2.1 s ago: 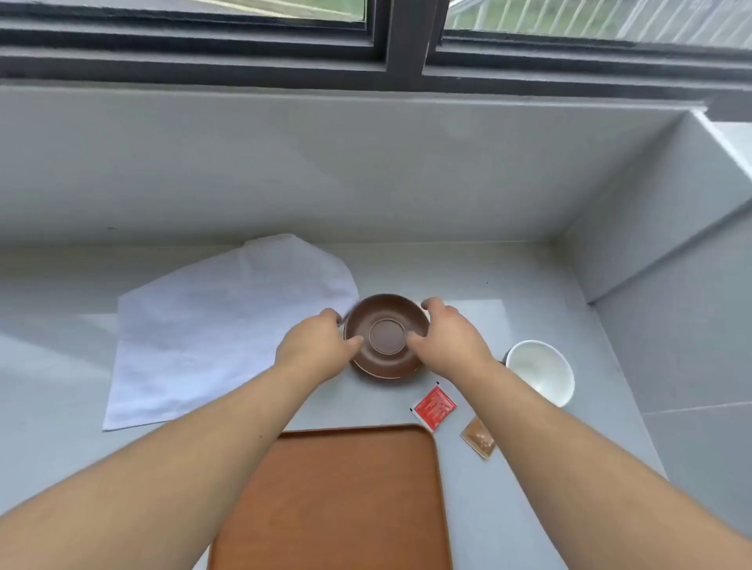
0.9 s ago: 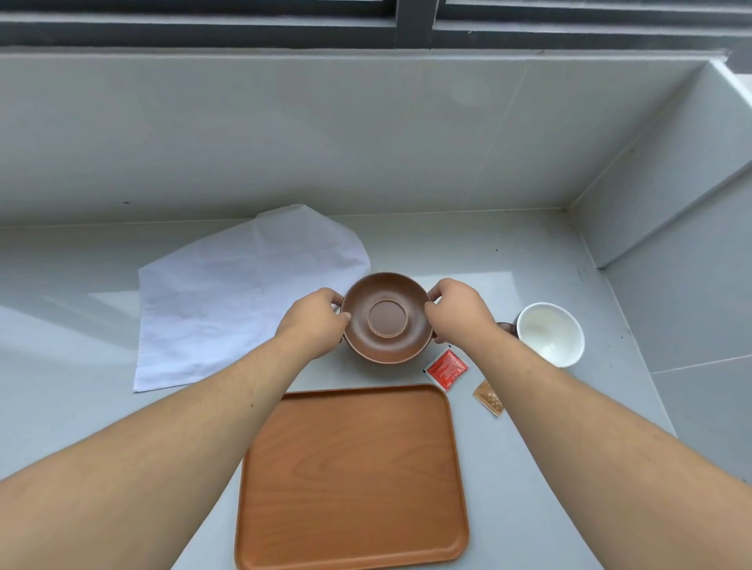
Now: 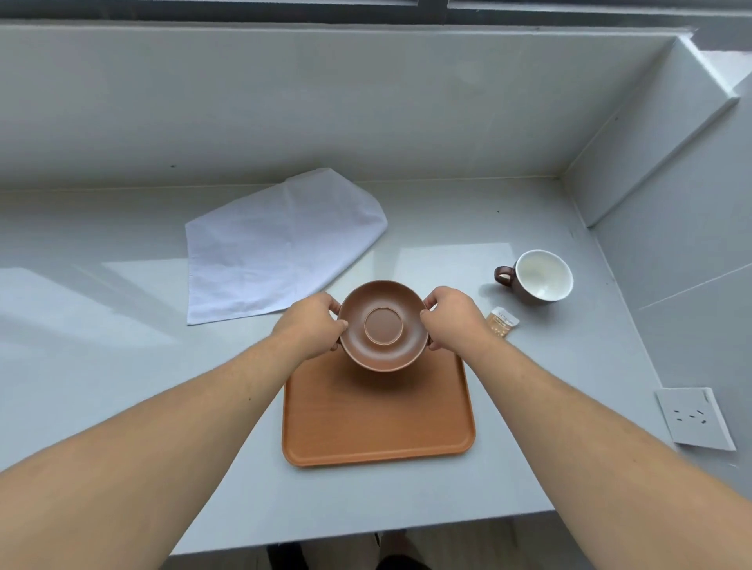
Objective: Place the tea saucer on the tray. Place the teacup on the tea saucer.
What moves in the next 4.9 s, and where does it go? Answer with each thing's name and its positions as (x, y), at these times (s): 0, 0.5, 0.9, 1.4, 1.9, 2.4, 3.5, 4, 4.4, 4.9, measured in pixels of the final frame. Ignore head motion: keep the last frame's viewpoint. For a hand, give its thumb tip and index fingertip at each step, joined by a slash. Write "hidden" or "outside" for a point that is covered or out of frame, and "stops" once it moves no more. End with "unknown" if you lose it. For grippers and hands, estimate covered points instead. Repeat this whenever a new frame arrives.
brown tea saucer: (383, 326) (375, 366) (372, 379) (375, 382) stops
brown teacup with white interior: (542, 277) (542, 277) (542, 277) (542, 277) (542, 277) (542, 277) (542, 277) (541, 276) (540, 277) (515, 276)
left hand: (341, 320)/(340, 316) (329, 359)/(330, 356) (329, 374)/(328, 371) (332, 378)/(330, 375) (333, 378)/(332, 375) (341, 365)/(335, 354) (506, 283)/(502, 262) (507, 272)/(502, 261) (506, 269)/(500, 270) (477, 269)/(472, 274)
right hand: (435, 315)/(425, 314) (427, 353)/(418, 353) (426, 367)/(419, 366) (426, 371)/(422, 372) (424, 371)/(419, 372) (426, 365)/(421, 364) (551, 301)/(567, 276) (569, 279)/(573, 266) (570, 280)/(563, 281) (547, 279)/(539, 279)

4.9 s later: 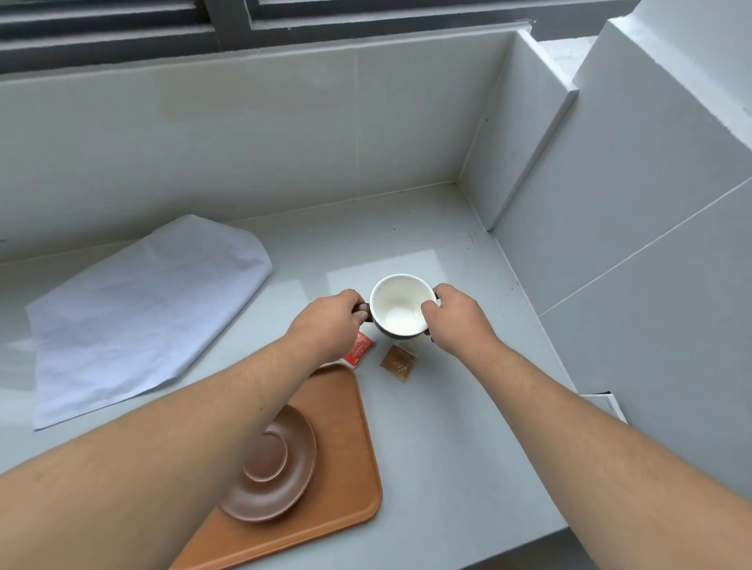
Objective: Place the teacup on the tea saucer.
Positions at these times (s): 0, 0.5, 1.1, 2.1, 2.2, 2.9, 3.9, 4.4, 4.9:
brown teacup with white interior: (403, 306) (321, 351) (270, 411) (246, 455) (245, 457) (250, 458) stops
left hand: (360, 305)/(359, 310) (274, 361)/(276, 365) (220, 426)/(224, 422) (196, 476)/(195, 482) (196, 478)/(194, 484) (198, 479)/(199, 482) (196, 449)/(207, 445) (298, 384)/(302, 378) (367, 351)/(355, 331)
right hand: (433, 305)/(429, 304) (354, 347)/(353, 348) (300, 407)/(301, 405) (278, 443)/(267, 437) (280, 443)/(270, 447) (286, 445)/(282, 444) (290, 425)/(292, 433) (364, 383)/(365, 381) (403, 356)/(405, 343)

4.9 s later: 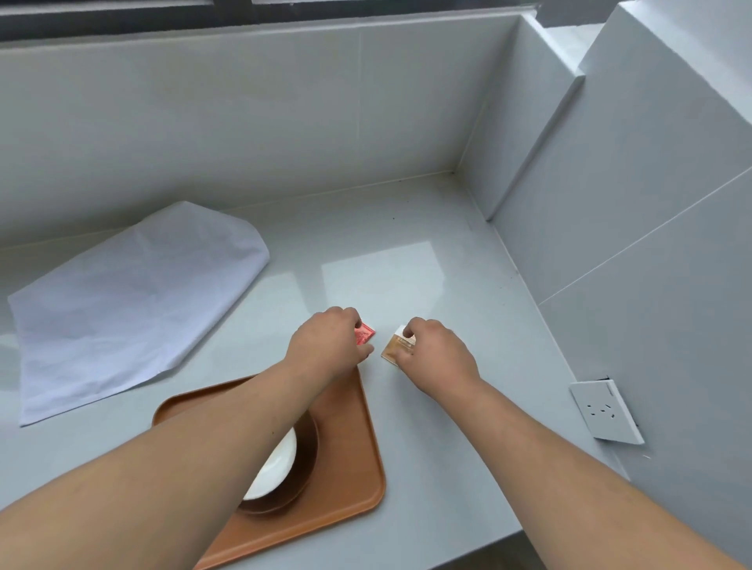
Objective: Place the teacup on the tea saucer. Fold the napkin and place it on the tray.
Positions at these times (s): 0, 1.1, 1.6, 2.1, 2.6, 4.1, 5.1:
white cloth napkin: (132, 308) (130, 298) (86, 323) (8, 382) outside outside outside
left hand: (369, 340)/(356, 321) (183, 346)/(187, 324) (119, 301)/(122, 242) outside/(6, 316) outside outside outside
right hand: (405, 346)/(407, 333) (251, 267)/(252, 265) (127, 281)/(110, 283) (4, 313)/outside outside outside (21, 400)/(27, 402)

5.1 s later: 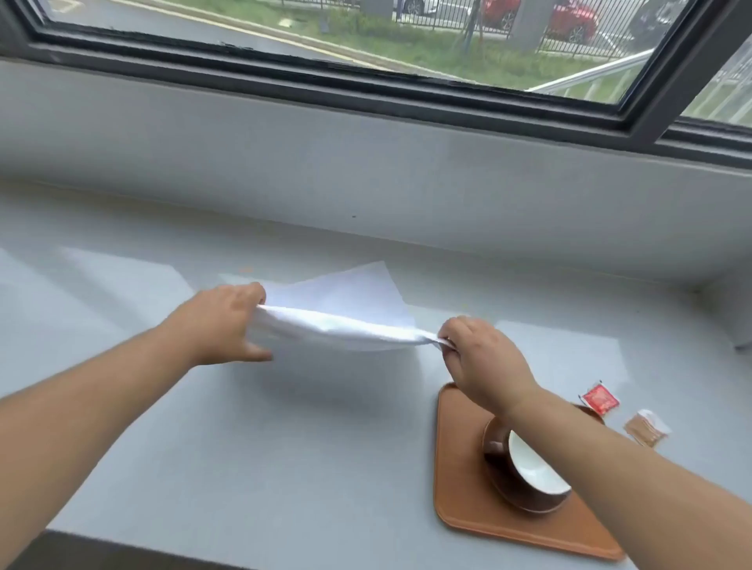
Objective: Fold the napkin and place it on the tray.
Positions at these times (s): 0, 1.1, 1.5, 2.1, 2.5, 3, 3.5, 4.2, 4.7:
white cloth napkin: (343, 317) (302, 354) (299, 372) (259, 365) (259, 370) (269, 372) (273, 390) (272, 354) (276, 352)
left hand: (267, 348)/(254, 313) (288, 415)/(281, 411) (199, 444)/(187, 441) (142, 388)/(150, 391) (114, 445)/(121, 451) (142, 441)/(139, 448) (167, 442)/(154, 439) (172, 336)/(174, 341) (176, 328)/(167, 339)
right hand: (449, 344)/(449, 346) (361, 392)/(390, 399) (379, 425)/(403, 426) (376, 432)/(377, 425) (375, 391)/(365, 392) (393, 400)/(380, 403) (385, 402)/(375, 412) (366, 303)/(369, 308) (365, 297)/(371, 299)

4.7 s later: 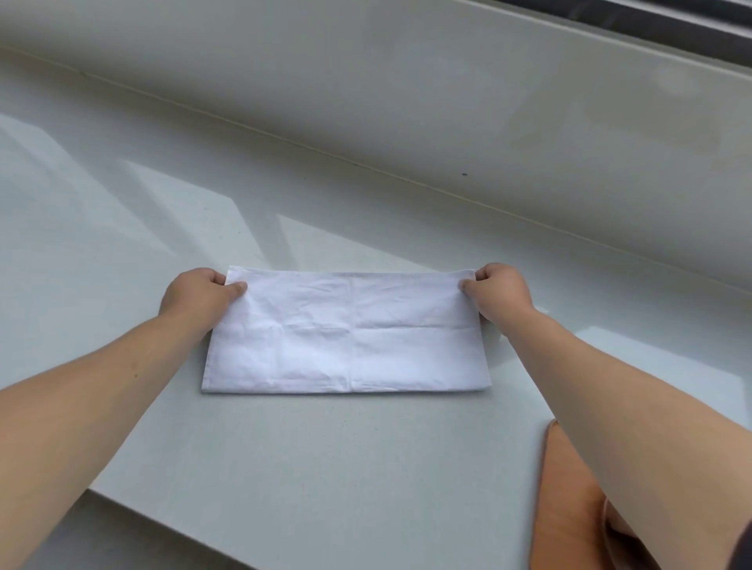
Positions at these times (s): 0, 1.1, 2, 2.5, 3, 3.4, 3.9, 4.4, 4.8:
white cloth napkin: (350, 333) (354, 345) (347, 349) (343, 344) (343, 346) (344, 349) (346, 340) (346, 336) (352, 333)
left hand: (240, 283)/(228, 294) (234, 389)/(239, 387) (244, 338)/(237, 343) (227, 338)/(217, 334) (249, 388)/(246, 372) (240, 371)/(240, 377) (237, 337)/(219, 352) (236, 335)/(200, 342) (228, 335)/(215, 331)
right hand: (467, 283)/(476, 288) (474, 391)/(470, 390) (474, 317)/(463, 314) (462, 304)/(465, 301) (444, 370)/(440, 353) (455, 358)/(454, 362) (447, 315)/(456, 318) (446, 307)/(476, 306) (464, 307)/(477, 314)

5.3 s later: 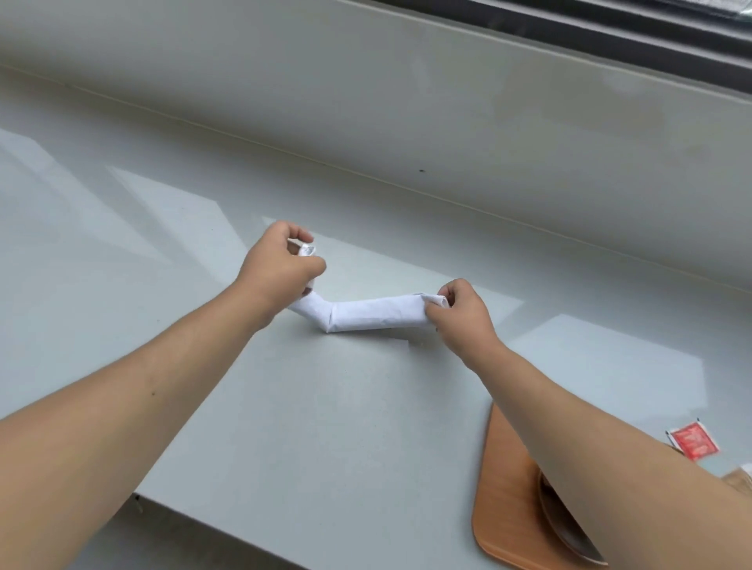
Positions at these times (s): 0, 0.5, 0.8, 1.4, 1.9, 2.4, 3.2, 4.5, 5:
white cloth napkin: (343, 314) (413, 320) (425, 328) (410, 323) (454, 353) (514, 435) (516, 467) (513, 473) (510, 472)
left hand: (316, 263)/(311, 240) (463, 316)/(458, 290) (421, 322)/(426, 293) (388, 340)/(363, 323) (433, 397)/(429, 391) (488, 492)/(475, 493) (513, 527)/(483, 516) (513, 543)/(521, 412) (517, 498)/(526, 420)
right hand: (432, 302)/(440, 303) (460, 305)/(451, 316) (461, 316)/(462, 310) (441, 285)/(440, 310) (489, 316)/(485, 310) (549, 379)/(537, 371) (535, 391)/(527, 384) (527, 397)/(540, 400) (527, 399)/(559, 401)

